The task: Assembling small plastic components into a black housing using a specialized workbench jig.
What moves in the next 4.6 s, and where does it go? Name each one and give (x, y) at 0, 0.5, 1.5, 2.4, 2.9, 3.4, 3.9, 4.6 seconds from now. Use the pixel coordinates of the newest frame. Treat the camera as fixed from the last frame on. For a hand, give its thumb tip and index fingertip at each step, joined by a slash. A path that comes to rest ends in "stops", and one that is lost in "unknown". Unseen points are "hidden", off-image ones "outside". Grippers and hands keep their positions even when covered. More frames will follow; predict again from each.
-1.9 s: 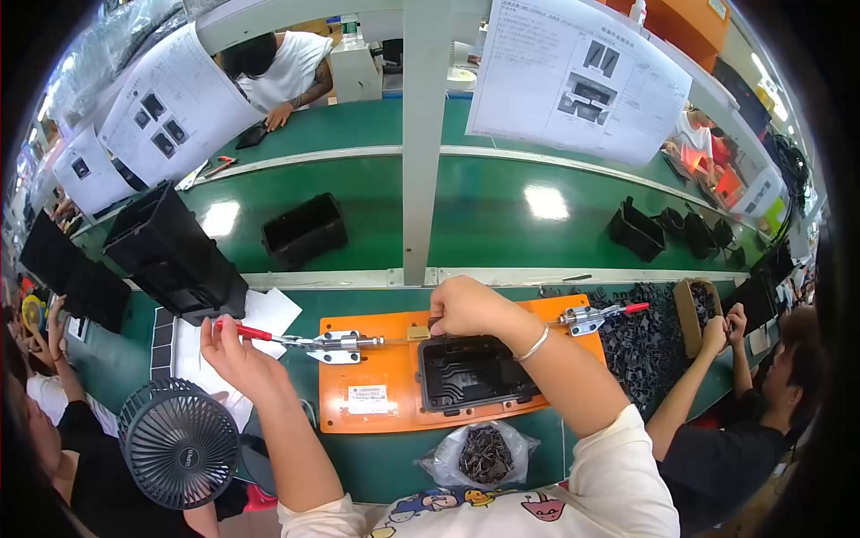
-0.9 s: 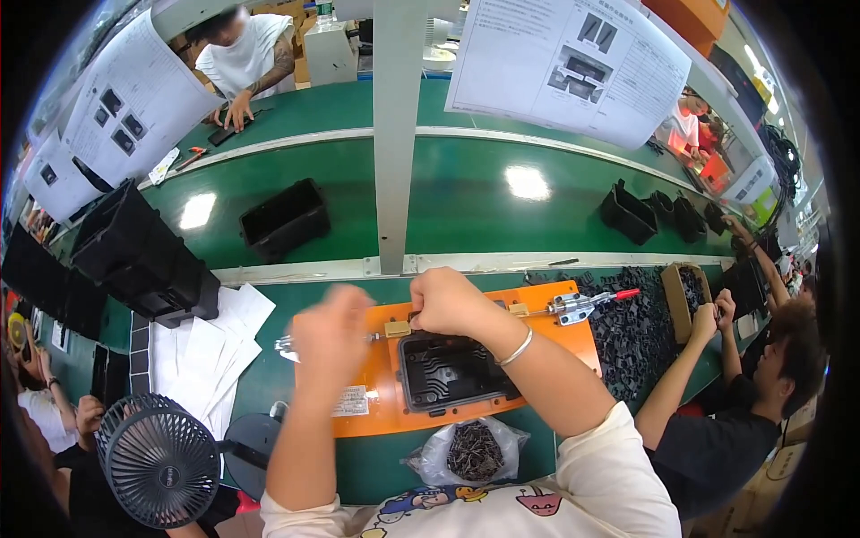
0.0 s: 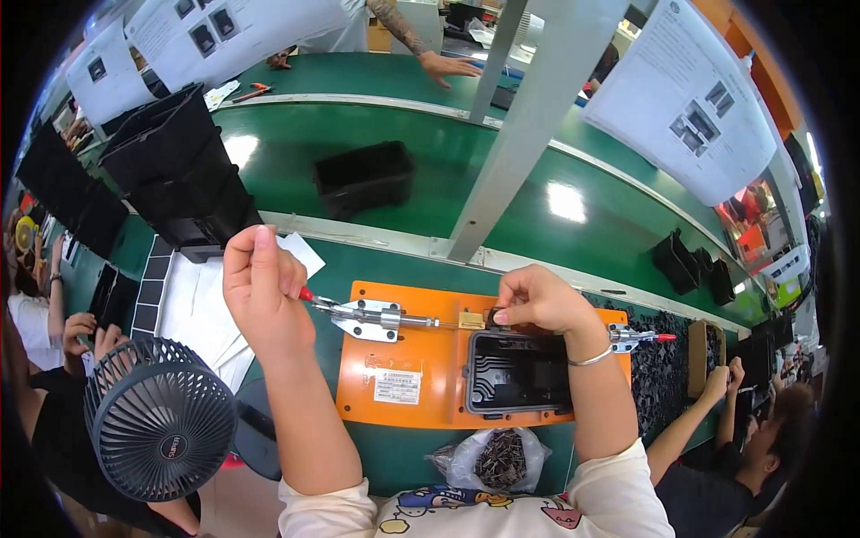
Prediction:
black plastic housing: (519, 373) (519, 373) (519, 373) (574, 380) (602, 276) (619, 223) stops
black plastic housing: (364, 179) (364, 179) (364, 179) (364, 179) (364, 179) (364, 179) (429, 197) (405, 184)
red-handled toggle clamp lever: (301, 291) (291, 294) (276, 300) stops
left hand: (260, 232)/(270, 231) (295, 227)/(318, 245) (304, 275)/(275, 265) (471, 360)/(456, 350) (516, 271)/(509, 275) (525, 212)/(504, 215) (385, 193)/(380, 171) (342, 242)/(343, 237)
right hand: (494, 321)/(505, 312) (489, 320)/(501, 313) (543, 304)/(557, 299) (601, 409)/(630, 419) (683, 442)/(691, 430) (699, 514)/(702, 528) (701, 508)/(706, 519) (609, 475)/(617, 453)

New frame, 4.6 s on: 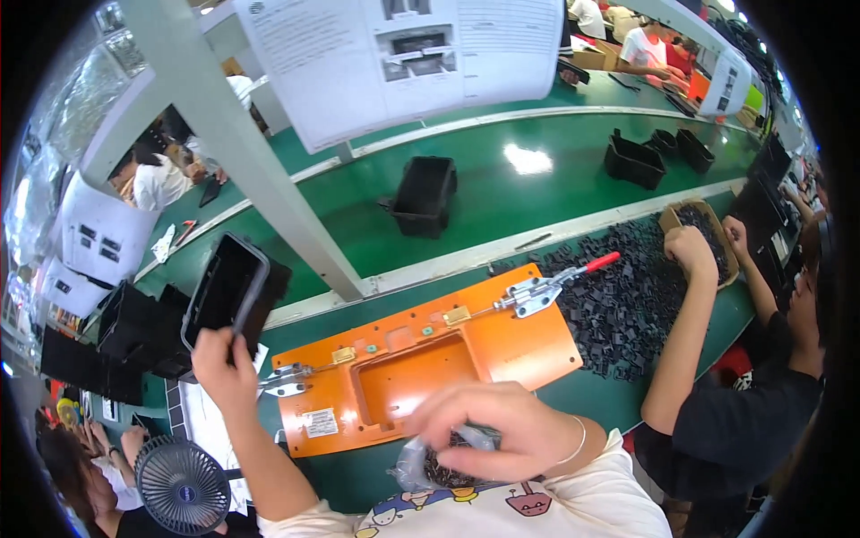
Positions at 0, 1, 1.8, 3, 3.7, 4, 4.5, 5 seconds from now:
black plastic housing: (234, 293) (408, 369) (425, 372) (367, 388) stops
small black latch clip: hidden hidden hidden (415, 409) (409, 404) (451, 319) (449, 310) (444, 315)
small black latch clip: hidden hidden hidden (409, 407) (387, 413) hidden hidden hidden
left hand: (237, 340)/(233, 338) (405, 425)/(403, 409) (433, 424)/(417, 400) (395, 398)/(406, 390) (403, 420)/(393, 401) (390, 404)/(386, 399) (375, 386)/(370, 376) (354, 366)/(351, 359)
right hand: (453, 480)/(435, 459) (467, 360)/(470, 316) (583, 316)/(589, 306) (423, 425)/(415, 400) (414, 416)/(410, 392) (458, 317)/(459, 307) (454, 308)/(453, 300) (441, 340)/(449, 322)

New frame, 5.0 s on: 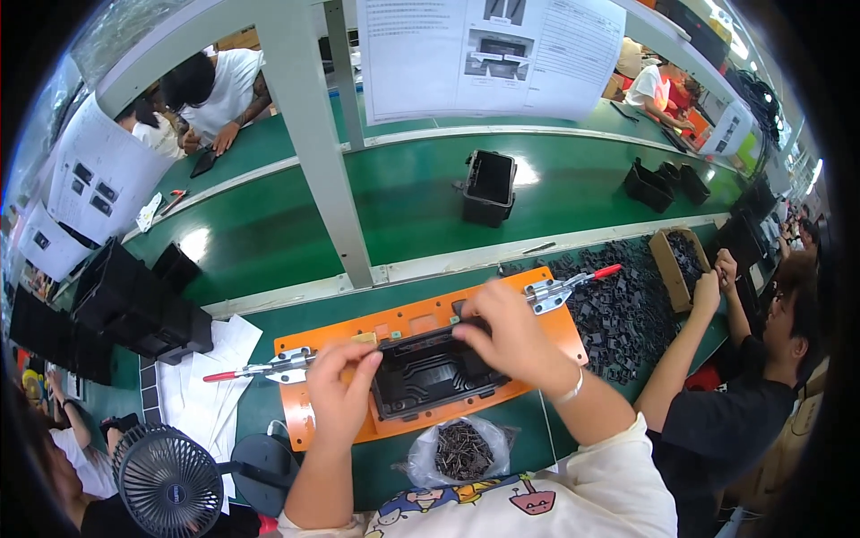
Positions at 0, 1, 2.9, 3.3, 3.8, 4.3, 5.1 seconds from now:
left hand: (372, 354)/(370, 346) (384, 323)/(380, 304) (443, 470)/(450, 458) (413, 436)/(418, 429) (359, 343)/(365, 336) (379, 352)/(363, 320) (384, 353)/(360, 320)
right hand: (460, 332)/(471, 314) (448, 401)/(471, 396) (483, 451)/(479, 448) (503, 311)/(502, 301) (485, 327)/(484, 309) (402, 320)/(400, 305) (391, 339)/(395, 318)

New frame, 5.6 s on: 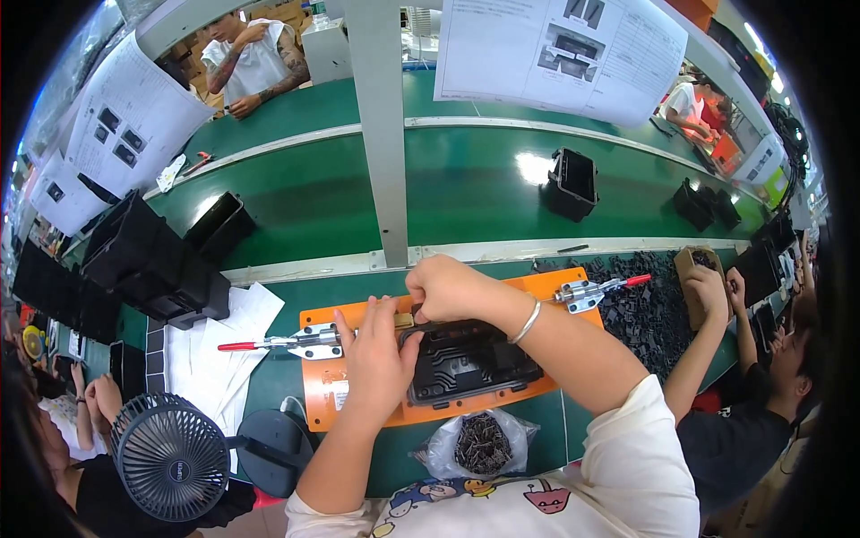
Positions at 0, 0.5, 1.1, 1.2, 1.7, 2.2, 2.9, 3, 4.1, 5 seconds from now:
black plastic housing: (472, 363) (472, 363) (472, 363) (472, 363) (472, 363) (472, 363) (472, 363) (472, 363) (472, 363) (497, 367)
small black latch clip: hidden hidden hidden hidden hidden hidden (501, 300) (498, 298) (501, 297) (560, 296)
left hand: (413, 336)/(393, 302) (414, 337)/(397, 304) (220, 342)/(216, 346) (199, 331)/(207, 329) (374, 293)/(358, 321) (188, 318)/(192, 321) (504, 321)/(484, 270) (503, 319)/(484, 268) (413, 365)/(379, 364) (461, 419)/(433, 434)
right hand: (420, 318)/(428, 300) (423, 321)/(428, 303) (422, 317)/(420, 300) (420, 318)/(423, 303) (420, 313)/(427, 301) (419, 318)/(427, 303) (648, 266)/(642, 277) (658, 258)/(644, 266) (615, 277)/(627, 270) (557, 343)/(566, 313)

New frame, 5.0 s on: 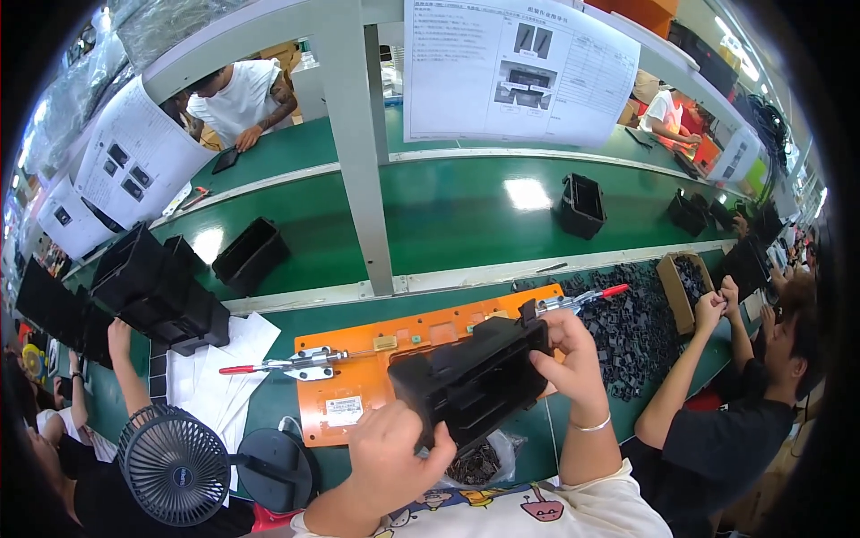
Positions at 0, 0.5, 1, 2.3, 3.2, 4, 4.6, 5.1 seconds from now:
black plastic housing: (472, 379) (476, 373) (474, 362) (478, 369) (450, 363) (457, 374) stops
small black latch clip: (528, 311) hidden hidden (510, 306) (476, 307) (466, 323) stops
small black latch clip: (400, 338) (402, 340) (400, 340) (418, 328) (389, 323) (393, 335) (396, 345) (396, 345)
left hand: (440, 428)/(414, 440) (428, 383)/(409, 384) (421, 383)/(407, 388) (415, 383)/(401, 381) (384, 374)/(384, 332) (460, 350)/(447, 322) (476, 337)/(460, 305) (476, 337)/(464, 307)
right hand: (531, 355)/(537, 327) (529, 400)/(533, 363) (536, 371)/(533, 328) (540, 350)/(525, 314) (502, 346)/(486, 307) (522, 309)/(537, 279) (637, 258)/(628, 271) (505, 287)/(522, 299)

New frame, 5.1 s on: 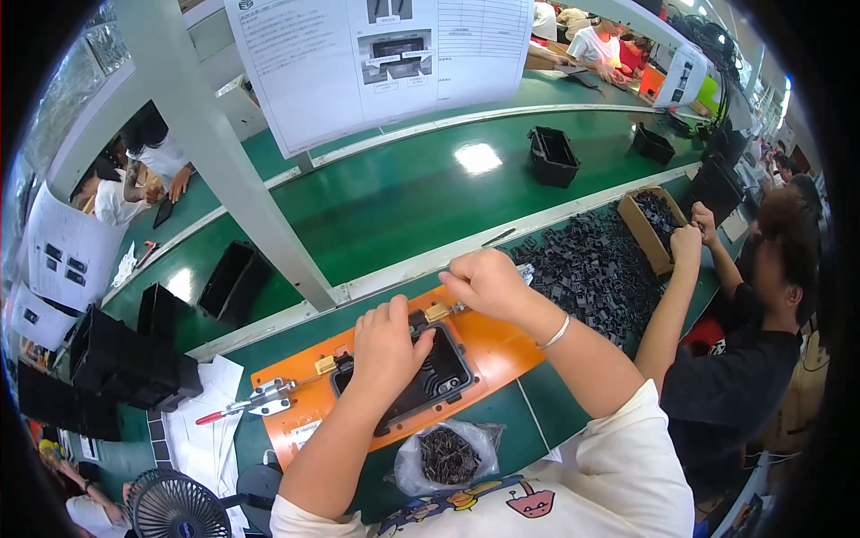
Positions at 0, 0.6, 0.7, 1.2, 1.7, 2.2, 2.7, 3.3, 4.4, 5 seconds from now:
black plastic housing: (411, 379) (411, 379) (411, 379) (411, 379) (411, 379) (402, 381) (398, 377) (390, 402) (403, 412) (413, 382)
red-handled toggle clamp lever: (565, 242) (548, 243) (546, 244) (566, 243) (583, 242) (570, 250) stops
small black latch clip: (417, 319) (417, 318) (418, 318) (418, 320) (424, 314) (417, 317) (414, 311) (416, 330) (419, 355) (453, 314)
small black latch clip: (343, 362) (343, 362) (343, 362) (343, 362) (343, 360) (344, 358) (337, 357) (304, 382) (322, 383) (338, 360)
left hand: (428, 334)/(405, 307) (416, 317)/(405, 313) (417, 316)/(405, 313) (417, 317)/(408, 316) (373, 357)/(345, 355) (348, 396)/(326, 370) (343, 396)/(323, 361) (319, 411)/(284, 372) (331, 412)/(296, 374) (342, 398)/(310, 356)
right hand: (442, 276)/(465, 284) (546, 185)/(559, 219) (544, 186)/(558, 218) (441, 279)/(461, 286) (585, 211)/(594, 212) (454, 353)/(465, 336) (449, 348)/(463, 336) (457, 391)/(440, 328) (463, 411)/(456, 346) (485, 356)/(471, 300)

